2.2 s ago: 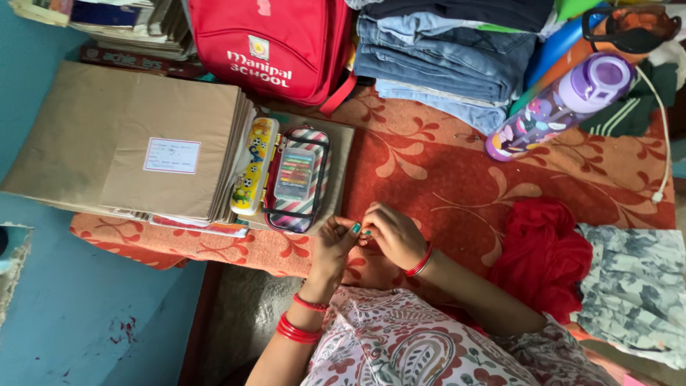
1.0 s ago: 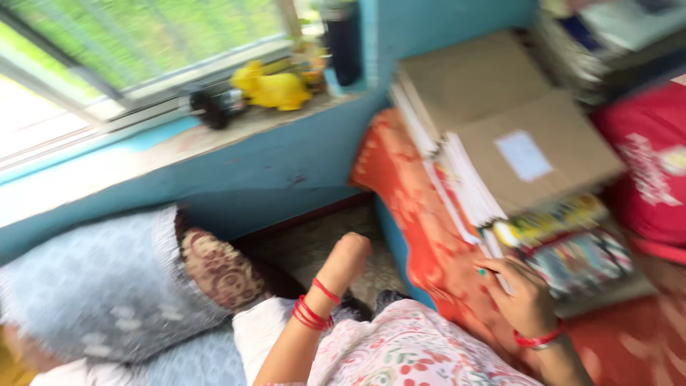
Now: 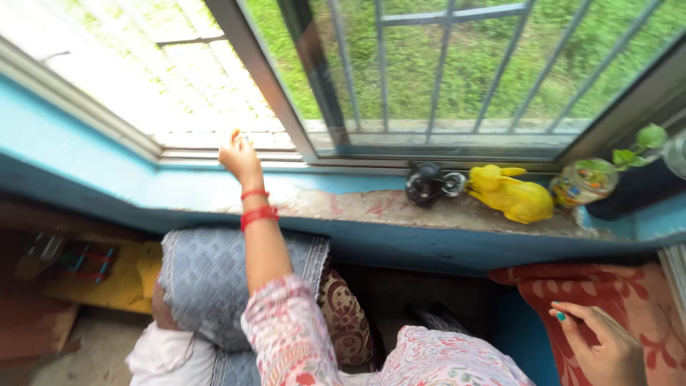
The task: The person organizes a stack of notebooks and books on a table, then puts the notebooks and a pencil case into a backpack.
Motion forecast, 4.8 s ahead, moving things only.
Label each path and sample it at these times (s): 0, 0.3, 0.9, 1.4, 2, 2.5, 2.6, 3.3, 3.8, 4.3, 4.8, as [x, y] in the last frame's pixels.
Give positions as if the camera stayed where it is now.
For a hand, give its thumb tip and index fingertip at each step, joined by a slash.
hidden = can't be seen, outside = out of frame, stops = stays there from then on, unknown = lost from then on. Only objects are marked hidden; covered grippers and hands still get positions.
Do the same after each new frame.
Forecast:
left hand: [242, 138]/[234, 127] [312, 204]/[312, 206] [683, 323]/outside outside outside outside outside outside outside outside/[673, 250] outside
right hand: [560, 316]/[559, 301] [603, 348]/[604, 336] outside outside outside outside outside outside outside outside outside

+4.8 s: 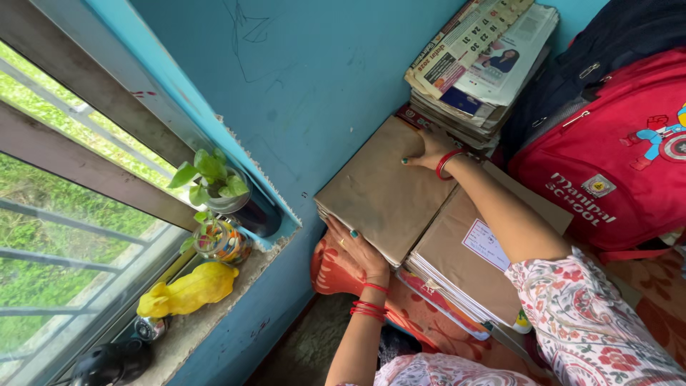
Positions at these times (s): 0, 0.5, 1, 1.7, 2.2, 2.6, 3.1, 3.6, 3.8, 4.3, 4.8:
bunch of large plain brown-covered books: [386, 190] [386, 190] [386, 190] [386, 190] [402, 171] [396, 141] [403, 169] [397, 166] [397, 169] [399, 164] [416, 147]
left hand: [355, 234]/[329, 217] [356, 230]/[332, 215] [359, 227]/[340, 212] [365, 230]/[342, 215] [365, 232]/[343, 214] [363, 232]/[343, 215] [360, 233]/[344, 216] [362, 233]/[345, 216] [361, 232]/[346, 217] [361, 233]/[345, 218] [362, 236]/[338, 218]
right hand: [406, 164]/[421, 132] [403, 163]/[420, 130] [370, 238]/[370, 200] [370, 234]/[361, 195] [371, 231]/[364, 198] [409, 164]/[401, 158] [370, 236]/[364, 207] [374, 237]/[360, 209] [375, 235]/[359, 209] [386, 210]/[367, 188] [442, 154]/[420, 113]

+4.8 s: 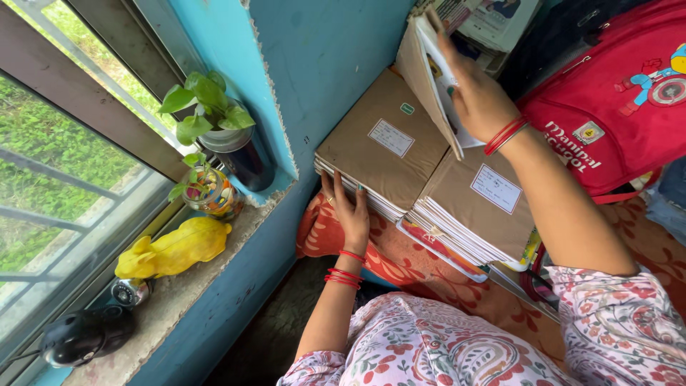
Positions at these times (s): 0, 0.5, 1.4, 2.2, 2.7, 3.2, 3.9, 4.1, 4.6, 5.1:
bunch of large plain brown-covered books: [431, 84] [410, 110] [425, 90] [462, 61] [440, 80] [418, 118] [348, 166] [348, 166] hidden hidden
orange 'Sparkle With' textbook: hidden hidden [388, 148] [403, 130] [332, 194] [239, 317] [400, 132] [403, 130] [396, 132] [395, 129]
left hand: [361, 188]/[337, 169] [367, 186]/[339, 167] [366, 186]/[342, 165] [362, 149]/[344, 141] [301, 253]/[294, 239] [199, 377]/[180, 358] [381, 172]/[367, 160] [390, 166]/[367, 154] [382, 174]/[342, 170] [382, 179]/[345, 170]
right hand: [457, 92]/[442, 41] [410, 146]/[372, 143] [435, 122]/[403, 88] [487, 77]/[488, 36] [446, 120]/[433, 91] [380, 210]/[357, 172] [438, 77]/[439, 84] [430, 88]/[435, 85] [422, 103]/[431, 85] [416, 100]/[434, 84]

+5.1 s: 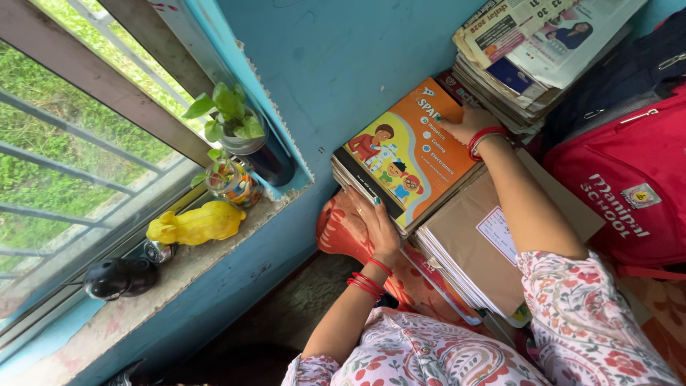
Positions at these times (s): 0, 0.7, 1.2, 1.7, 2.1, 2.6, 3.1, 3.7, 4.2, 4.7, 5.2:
bunch of brown-covered notebooks with a pink-bordered label: [501, 228] [501, 228] [501, 228] [501, 228] [501, 228] [501, 228] [501, 228] [488, 246] [496, 251] [510, 273] [573, 234]
folded calendar and newspaper sheets: [544, 32] [544, 32] [544, 32] [546, 31] [560, 28] [552, 22] [551, 86] stops
left hand: [380, 201]/[349, 185] [383, 208]/[352, 189] [379, 214]/[349, 189] [378, 213]/[347, 187] [380, 209]/[350, 184] [360, 208]/[337, 188] [423, 207]/[422, 176] [458, 216]/[473, 201] [456, 228]/[465, 201] [466, 238]/[481, 215] [507, 224]/[499, 186]
right hand: [440, 125]/[464, 111] [440, 120]/[456, 125] [437, 127]/[451, 134] [497, 47]/[488, 54] [551, 46]/[571, 24] [517, 45]/[540, 20] [543, 169]/[564, 142] [490, 277]/[537, 272] [507, 284]/[538, 269] [540, 298]/[540, 286] [589, 274]/[612, 249]

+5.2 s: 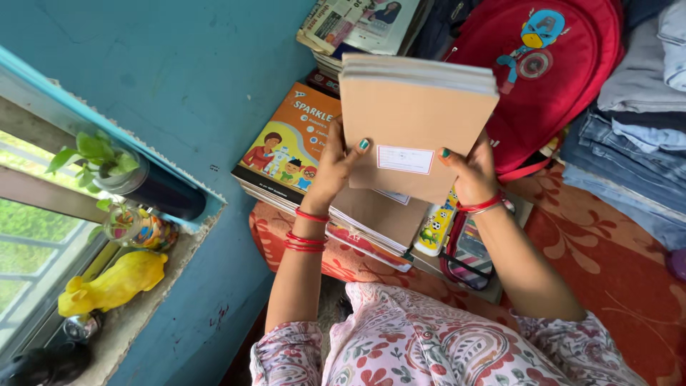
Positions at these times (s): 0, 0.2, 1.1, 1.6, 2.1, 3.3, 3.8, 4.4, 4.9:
bunch of brown-covered notebooks with a pink-bordered label: [413, 129] [413, 139] [302, 120] [289, 127] [287, 127] [311, 126] stops
left hand: [367, 145]/[356, 120] [365, 155]/[349, 129] [239, 136]/[243, 132] [260, 159]/[226, 156] [258, 158]/[222, 153] [370, 159]/[363, 136] [382, 160]/[368, 136] [392, 158]/[378, 135] [426, 198]/[429, 178]
right hand: [445, 156]/[455, 130] [426, 161]/[433, 144] [328, 126]/[327, 126] [313, 138]/[341, 122] [323, 140]/[353, 119] [419, 151]/[433, 139] [517, 237]/[536, 223] [506, 255]/[534, 233] [583, 338]/[630, 319]

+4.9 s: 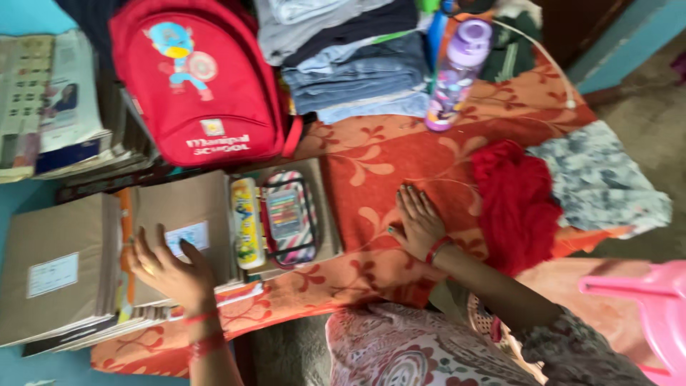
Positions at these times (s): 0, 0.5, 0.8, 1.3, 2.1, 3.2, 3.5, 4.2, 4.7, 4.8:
red cloth: [517, 204] [517, 204] [492, 214] outside [488, 108] stops
left hand: [182, 240]/[162, 226] [404, 287]/[394, 257] [447, 273]/[438, 240] [507, 218]/[487, 185] [538, 246]/[533, 213] [352, 340]/[351, 328] [339, 354]/[338, 342] [286, 295]/[264, 285] [264, 271]/[235, 267] [262, 274]/[238, 270]
right hand: [389, 226]/[399, 190] [478, 221]/[477, 190] [522, 207]/[510, 192] outside [455, 126]/[454, 125] [378, 306]/[357, 295] [385, 301]/[336, 285] [432, 265]/[427, 257] [362, 232]/[355, 223] [337, 214]/[325, 199]

